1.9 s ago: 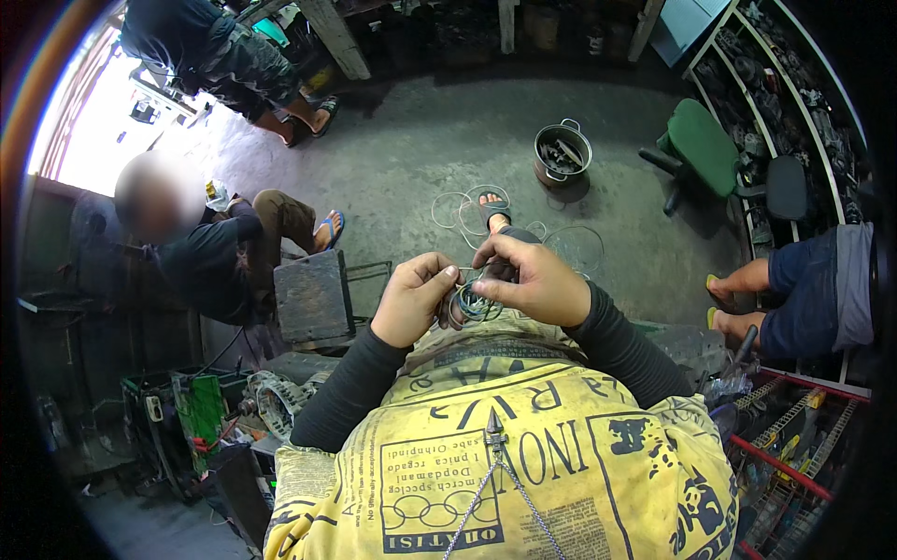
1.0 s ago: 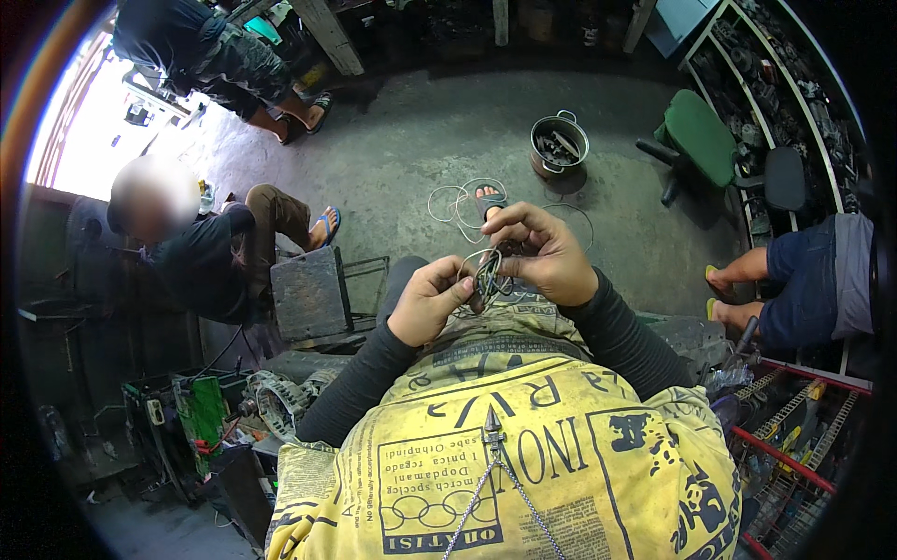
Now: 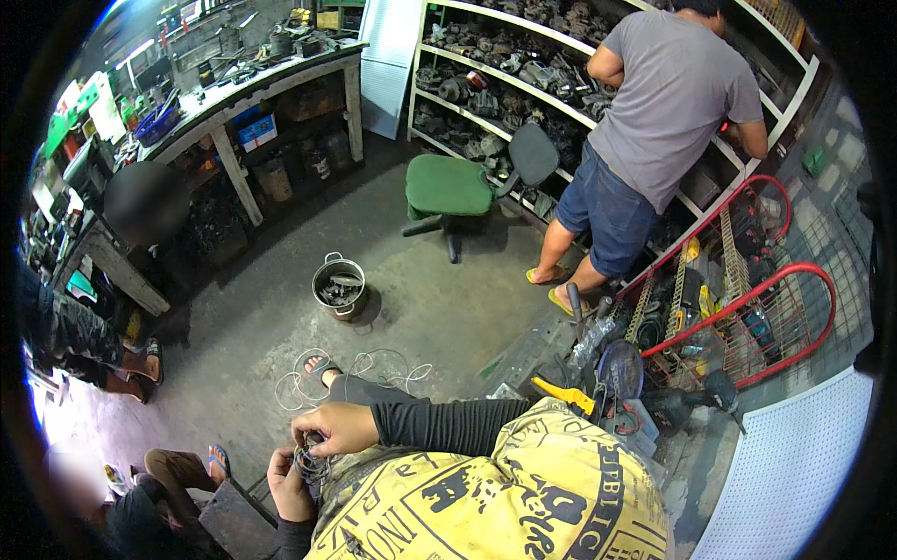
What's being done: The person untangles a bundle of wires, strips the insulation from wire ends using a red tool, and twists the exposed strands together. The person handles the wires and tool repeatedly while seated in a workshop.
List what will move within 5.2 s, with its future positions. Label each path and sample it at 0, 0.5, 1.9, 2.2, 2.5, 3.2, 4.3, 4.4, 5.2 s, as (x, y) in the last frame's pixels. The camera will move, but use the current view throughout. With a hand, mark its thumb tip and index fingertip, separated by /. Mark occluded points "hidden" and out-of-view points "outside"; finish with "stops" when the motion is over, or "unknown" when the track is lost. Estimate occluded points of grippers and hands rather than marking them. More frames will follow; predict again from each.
tangled grey wire bundle: (310, 459) (301, 464) (294, 460) (297, 459) (293, 448) (286, 436) (258, 417) (255, 410) (259, 358)
red clamp tool: hidden hidden hidden hidden hidden hidden (291, 472) (293, 471) (248, 460)
left hand: (303, 460)/(301, 456) (285, 463)/(286, 457) (285, 442)/(293, 443) (287, 440)/(296, 441) (280, 445)/(274, 432) (289, 452)/(273, 438) (249, 447)/(236, 441) (254, 450)/(241, 445) (196, 415)/(194, 418)
right hand: (318, 455)/(304, 442) (318, 456)/(291, 443) (307, 446)/(300, 442) (310, 453)/(303, 447) (298, 431)/(300, 434) (296, 425)/(295, 429) (226, 363)/(231, 365) (214, 348)/(220, 352) (350, 266)/(358, 261)

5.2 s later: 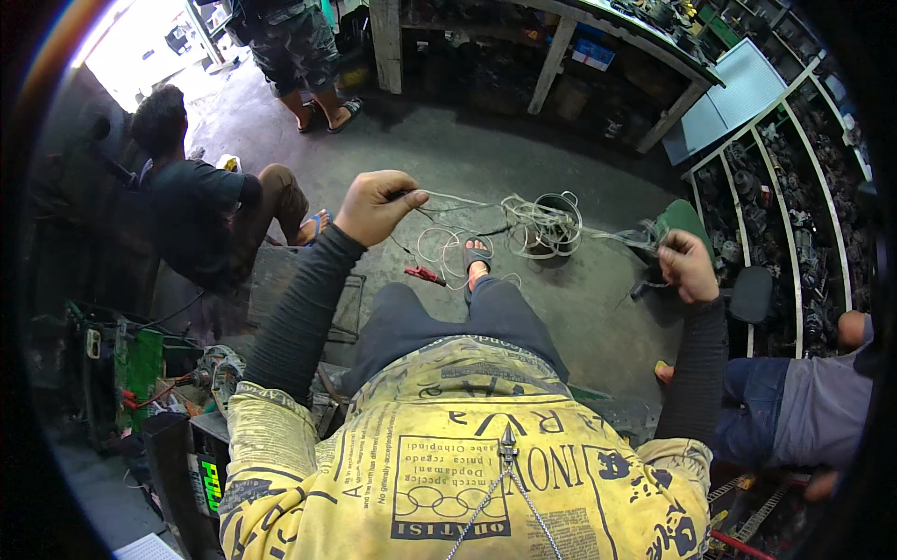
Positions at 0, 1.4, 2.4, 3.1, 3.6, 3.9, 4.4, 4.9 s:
tangled grey wire bundle: (540, 224) (445, 318) (508, 320) (476, 324) (446, 325) (435, 326) (436, 320) (454, 333)
red clamp tool: (423, 274) (320, 277) hidden hidden hidden hidden hidden hidden
left hand: (423, 196)/(413, 194) (204, 214)/(198, 209) (390, 325)/(385, 326) (437, 313)/(431, 314) (422, 294)/(419, 288) (419, 290)/(411, 286) (421, 288)/(418, 283) (451, 303)/(442, 298)
right hand: (659, 248)/(664, 251) (563, 329)/(561, 316) (549, 332)/(538, 306) (518, 353)/(514, 344) (474, 369)/(470, 360) (459, 374)/(448, 365) (474, 368)/(472, 364) (481, 304)/(470, 294)

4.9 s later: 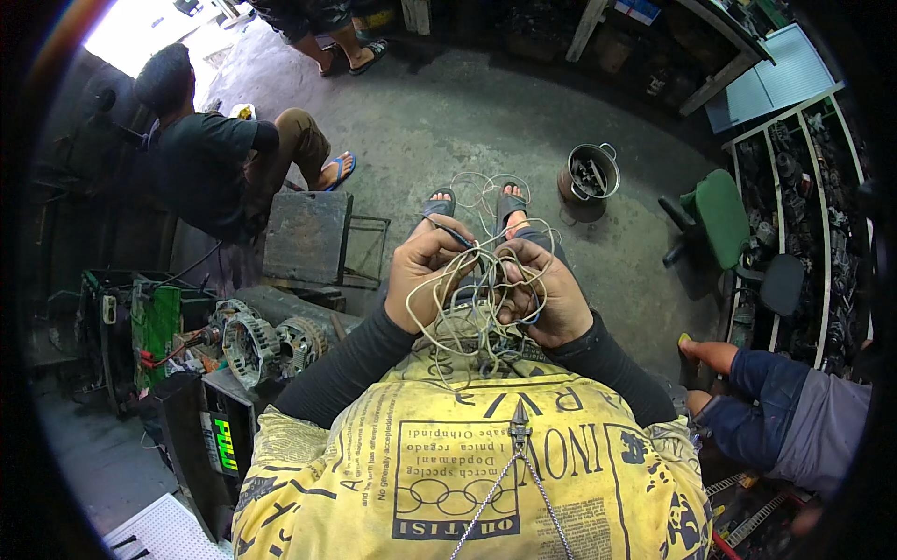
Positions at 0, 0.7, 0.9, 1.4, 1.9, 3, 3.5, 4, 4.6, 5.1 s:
tangled grey wire bundle: (479, 297) (483, 317) (486, 304) (486, 282) (487, 273) (503, 313) (476, 289) (479, 283) (495, 268) (495, 272)
left hand: (478, 262)/(468, 255) (479, 300)/(468, 282) (477, 285)/(477, 273) (475, 264)/(463, 241) (481, 261)/(467, 241) (493, 287)/(513, 254) (469, 269)/(474, 251) (450, 274)/(462, 257) (473, 267)/(476, 250) (481, 274)/(474, 260)
right hand: (513, 266)/(501, 253) (494, 311)/(504, 261) (505, 279)/(503, 259) (505, 267)/(524, 253) (507, 267)/(510, 250) (488, 261)/(485, 243) (483, 274)/(466, 255) (504, 277)/(490, 218) (586, 292)/(556, 233) (526, 277)/(532, 257)

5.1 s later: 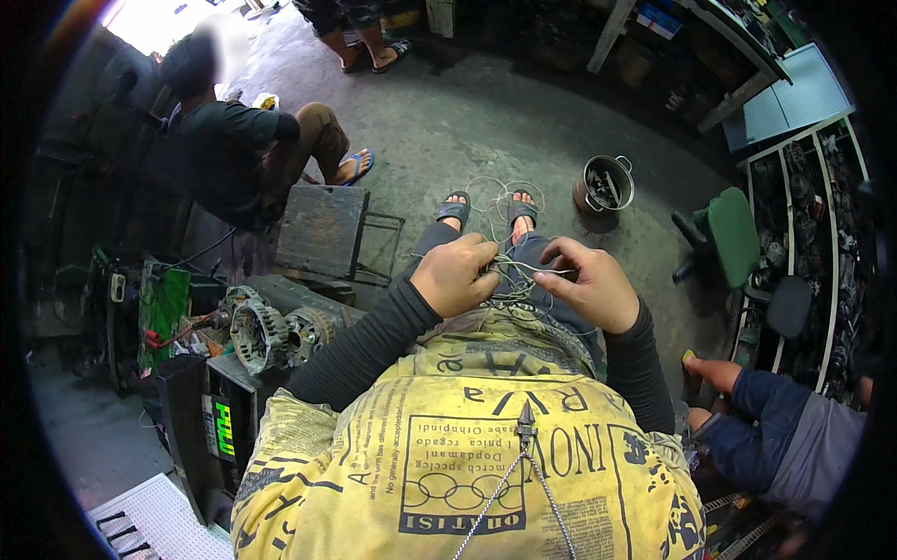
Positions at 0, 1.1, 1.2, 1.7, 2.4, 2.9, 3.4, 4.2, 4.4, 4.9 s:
tangled grey wire bundle: (507, 274) (490, 263) (487, 257) (505, 263) (495, 265) (530, 268) (544, 255) (589, 241) (575, 241) (500, 249)
red clamp tool: hidden (401, 244) (402, 240) (380, 269) (474, 262) (523, 258) (527, 256) (578, 265) (556, 240) (505, 221)
left hand: (493, 275)/(487, 261) (471, 264)/(467, 249) (467, 259)/(460, 244) (490, 273)/(486, 254) (474, 266)/(473, 251) (508, 265)/(507, 252) (504, 273)/(514, 255) (564, 278)/(572, 264) (543, 260)/(544, 255) (488, 217)/(482, 226)
right hand: (538, 281)/(545, 262) (663, 232)/(663, 246) (643, 238)/(641, 217) (520, 272)/(530, 262) (664, 249)/(671, 267) (665, 293)/(660, 310) (679, 283)/(676, 286) (746, 231)/(732, 243) (766, 277)/(751, 272) (707, 257)/(701, 267)

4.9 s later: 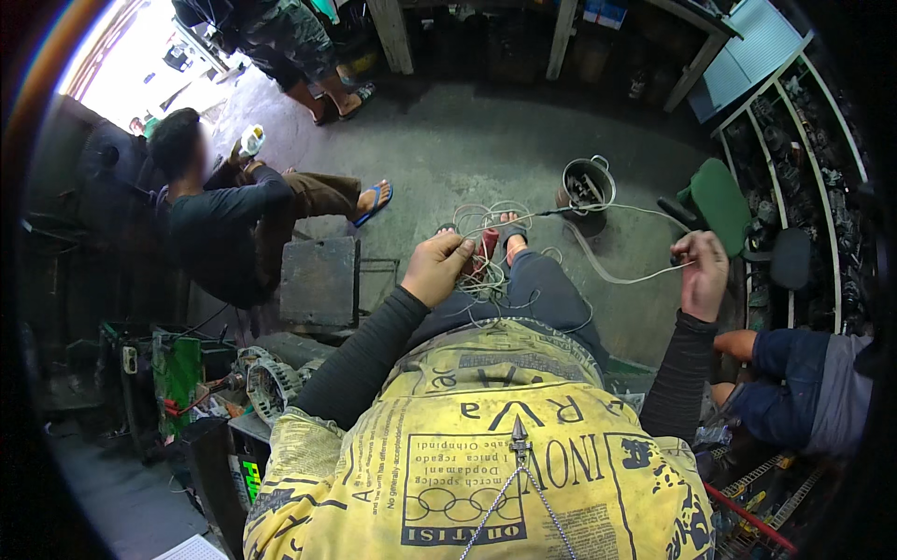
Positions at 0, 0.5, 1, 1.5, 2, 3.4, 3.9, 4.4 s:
tangled grey wire bundle: (486, 273) (505, 298) (517, 306) (512, 309) (519, 309) (453, 247) (378, 255) (397, 271)
red clamp tool: (488, 245) (507, 299) (515, 297) (521, 282) (546, 269) (524, 296) (679, 227) (516, 182)
left hand: (471, 244)/(467, 255) (505, 276)/(501, 276) (512, 302)/(518, 285) (510, 275)/(523, 266) (504, 301)/(526, 274) (434, 234)/(439, 218) (350, 250)/(360, 232) (359, 265)/(372, 244)
right hand: (689, 235)/(686, 246) (511, 272)/(498, 252) (534, 297)/(533, 287) (544, 272)/(549, 263) (585, 239)/(581, 238) (559, 262)/(554, 266) (732, 210)/(724, 209) (539, 162)/(539, 141)

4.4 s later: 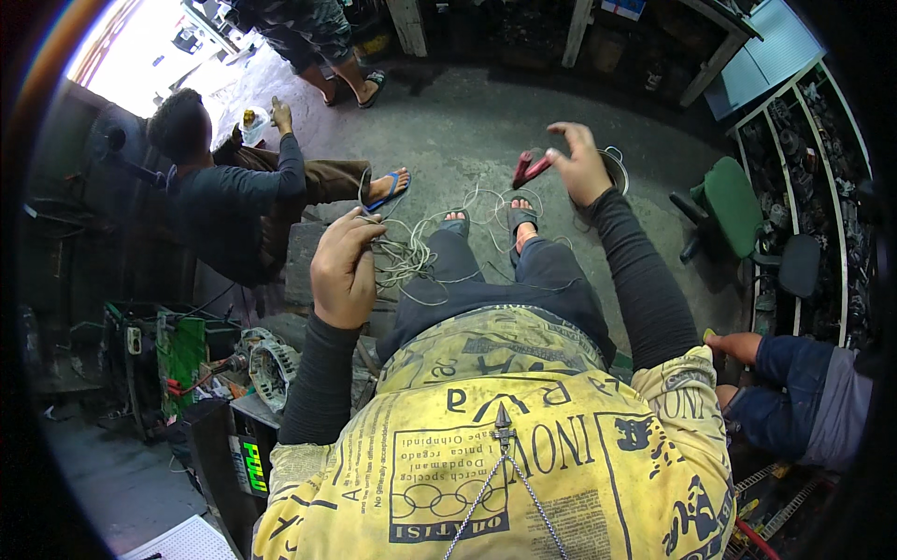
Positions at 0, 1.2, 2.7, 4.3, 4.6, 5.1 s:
tangled grey wire bundle: (404, 256) (503, 266) (489, 280) (499, 269) (504, 235) (500, 220)
red clamp tool: (528, 169) (459, 234) (459, 234) hidden hidden hidden
left hand: (364, 249)/(379, 227) (516, 262)/(522, 249) (497, 249)/(488, 273) (511, 256)/(517, 236) (497, 227)/(505, 215) (508, 176)/(512, 185)
right hand: (553, 149)/(554, 128) (541, 236)/(542, 239) (521, 265)/(520, 259) (524, 266)/(520, 254) (552, 221)/(548, 216) (591, 173)/(590, 162)

